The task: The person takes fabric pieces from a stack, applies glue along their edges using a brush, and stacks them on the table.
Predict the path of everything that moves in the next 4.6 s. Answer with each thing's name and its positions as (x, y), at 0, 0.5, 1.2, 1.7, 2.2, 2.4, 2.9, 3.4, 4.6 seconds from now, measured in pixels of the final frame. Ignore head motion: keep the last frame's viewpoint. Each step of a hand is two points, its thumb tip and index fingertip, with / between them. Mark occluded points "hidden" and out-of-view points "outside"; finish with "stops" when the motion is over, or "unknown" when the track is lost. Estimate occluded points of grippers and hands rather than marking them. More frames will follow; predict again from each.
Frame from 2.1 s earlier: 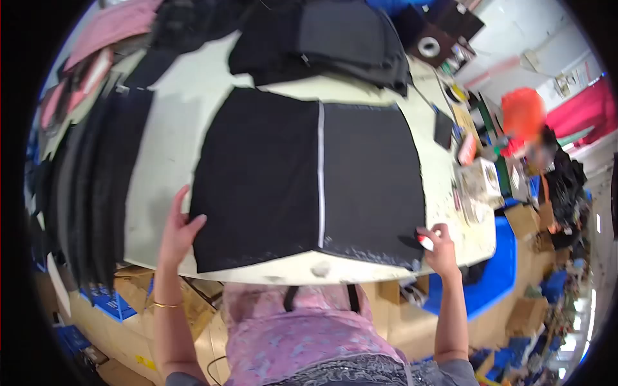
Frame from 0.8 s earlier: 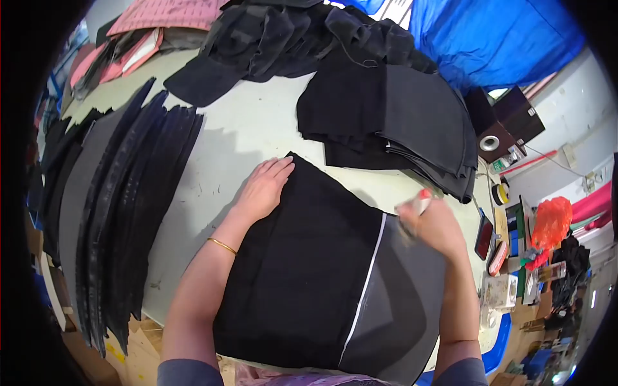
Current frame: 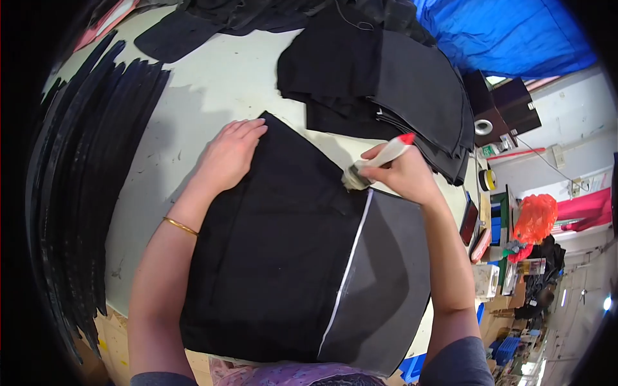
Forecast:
white glue brush with red tip: (380, 160) (443, 200) (460, 191) (333, 126) (443, 297) (288, 377) (296, 369) (365, 371) outside
black and gray fabric piece with white stripe: (338, 268) (338, 268) (338, 268) (338, 268) (327, 285) (320, 287) (323, 304) (336, 282) (336, 282)
left hand: (255, 141)/(261, 130) (257, 142)/(267, 131) (254, 143)/(266, 131) (250, 140)/(259, 130) (181, 316)/(174, 314) (188, 352)/(186, 355) (179, 346)/(174, 339) (313, 376)/(322, 370) (322, 364)/(328, 359)
right hand: (373, 170)/(375, 162) (438, 209)/(436, 200) (452, 198)/(453, 193) (328, 138)/(335, 132) (448, 304)/(452, 281) (284, 378)/(267, 372) (298, 372)/(288, 368) (363, 377)/(360, 370) outside/(398, 384)

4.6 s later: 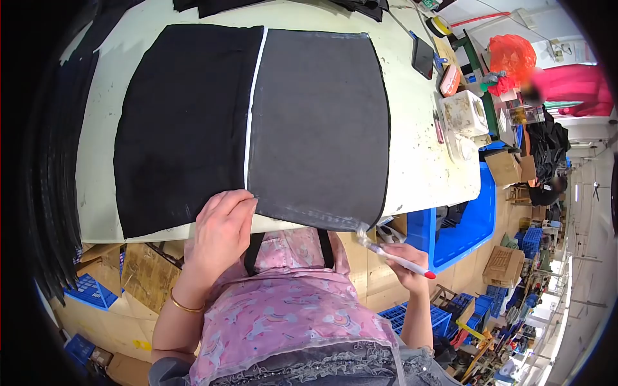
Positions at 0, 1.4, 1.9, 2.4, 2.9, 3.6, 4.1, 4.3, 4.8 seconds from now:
white glue brush with red tip: (396, 258) (397, 200) (409, 15) (42, 136) outside (419, 208) (406, 101) (440, 109) (493, 159)
black and gray fabric piece with white stripe: (248, 114) (248, 114) (163, 82) hidden hidden hidden hidden hidden hidden
black and gray fabric piece: outside outside outside outside outside (255, 131) (269, 137) (277, 112) (276, 108)
left hand: (250, 213)/(254, 203) (196, 192)/(196, 183) unknown
right hand: (390, 265)/(391, 252) (394, 210)/(383, 200) (359, 20)/(375, 16) (38, 173)/(44, 169) outside (409, 226)/(410, 221) (392, 105)/(399, 110) (428, 106)/(430, 110) (484, 159)/(488, 153)

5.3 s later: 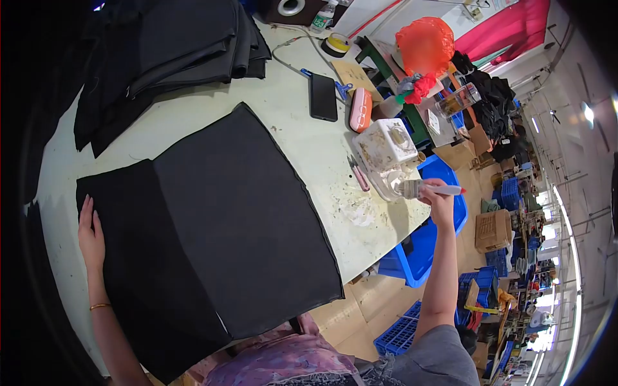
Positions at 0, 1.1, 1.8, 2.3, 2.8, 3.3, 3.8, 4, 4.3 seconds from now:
white glue brush with red tip: (432, 189) (420, 185) (94, 151) (143, 126) (256, 74) (158, 96) (125, 136) (259, 187) (244, 260)
black and gray fabric piece: (188, 251) (188, 251) (188, 251) (188, 251) (188, 251) (188, 251) (188, 251) (185, 247) (168, 268)
left hand: (94, 215)/(91, 201) (85, 215)/(82, 201) (82, 210)/(77, 196) (83, 210)/(79, 194) unknown
right hand: (426, 191)/(428, 189) (411, 185)/(415, 183) (93, 163)/(94, 157) (139, 143)/(136, 136) (248, 90)/(247, 85) (150, 113)/(151, 108) (123, 152)/(124, 146) (258, 193)/(250, 169) (243, 263)/(239, 240)

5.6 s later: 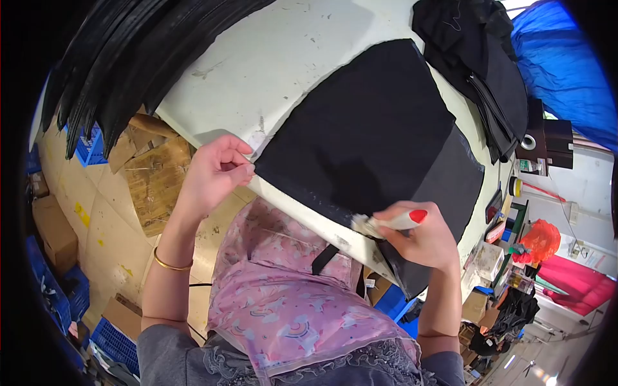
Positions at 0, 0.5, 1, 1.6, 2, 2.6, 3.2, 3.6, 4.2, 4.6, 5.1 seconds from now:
white glue brush with red tip: (390, 222) (436, 262) (432, 318) (435, 325) (492, 293) (507, 197) (487, 77) (447, 61) (488, 118) (499, 170) (500, 173)
black and gray fabric piece: (410, 188) (417, 180) (417, 180) (417, 180) (456, 209) (416, 168) (422, 162) stops
left hand: (247, 173)/(251, 159) (374, 255)/(385, 250) (377, 250)/(386, 246) (361, 162)/(373, 144) (331, 71)/(344, 37) (370, 28)/(362, 28) (391, 44)/(400, 38) stops
right hand: (380, 229)/(371, 217) (430, 266)/(434, 252) (425, 318)/(430, 310) (430, 323)/(430, 318) (487, 288)/(488, 285) (496, 204)/(497, 208) (482, 66)/(474, 70) (444, 65)/(446, 64) (490, 126)/(490, 120) (496, 175)/(497, 169) (496, 176)/(498, 170)

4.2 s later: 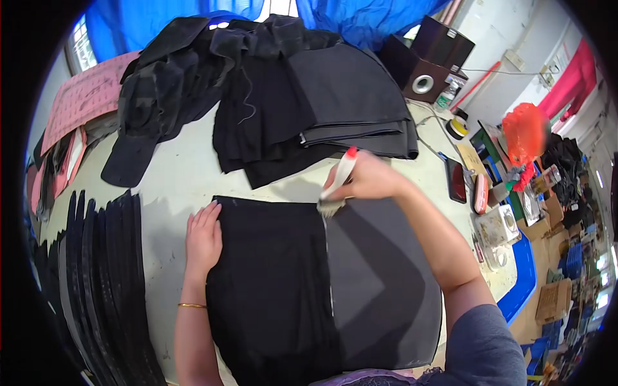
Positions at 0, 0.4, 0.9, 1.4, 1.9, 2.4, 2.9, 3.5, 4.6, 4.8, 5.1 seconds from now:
white glue brush with red tip: (338, 181) (419, 169) (423, 169) (447, 268) (358, 377) outside (376, 356) (474, 333) (480, 250) outside (157, 385)
black and gray fabric piece: (329, 288) (329, 288) (329, 288) (332, 283) (321, 313) (323, 309) (334, 295) (334, 295) (266, 318) (64, 306) (63, 305)
left hand: (216, 225)/(218, 208) (216, 226)/(219, 209) (218, 224)/(221, 207) (213, 306)/(206, 313) outside outside outside/(227, 384) (355, 368)/(357, 362) (121, 325)/(117, 319) unknown
right hand: (347, 188)/(344, 177) (420, 179)/(415, 170) (421, 176)/(418, 169) (435, 273)/(440, 259) (354, 380)/(349, 367) outside (376, 365)/(364, 361) (466, 341)/(464, 333) (454, 273)/(455, 248) outside outside

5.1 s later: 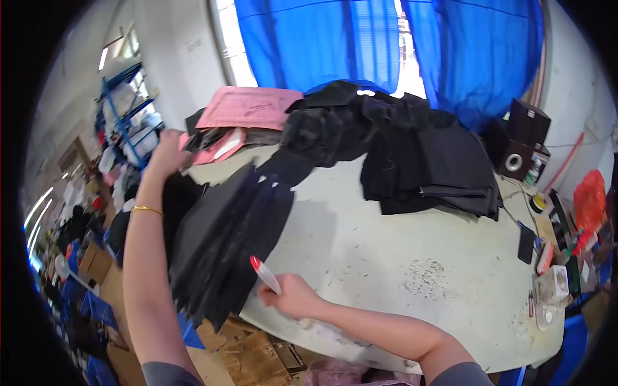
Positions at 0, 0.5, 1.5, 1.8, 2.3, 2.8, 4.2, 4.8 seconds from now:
white glue brush with red tip: (269, 279) (488, 185) (525, 329) (505, 301) (506, 283) (566, 319) (570, 324) (449, 220)
black and gray fabric piece: (423, 156) (424, 159) (418, 317) (418, 317) (425, 298) stops
left hand: (184, 155)/(182, 133) (402, 202)/(398, 183) (345, 275)/(342, 275) (372, 267)/(362, 268) (343, 230)/(342, 229) (352, 237)/(352, 228) (336, 228)/(338, 222) (355, 234)/(358, 222)
right hand: (266, 296)/(267, 299) (483, 185)/(485, 188) (515, 333)/(514, 337) (496, 303)/(499, 307) (502, 290)/(507, 295) (562, 319)/(565, 315) (568, 319)/(568, 322) (447, 223)/(445, 216)

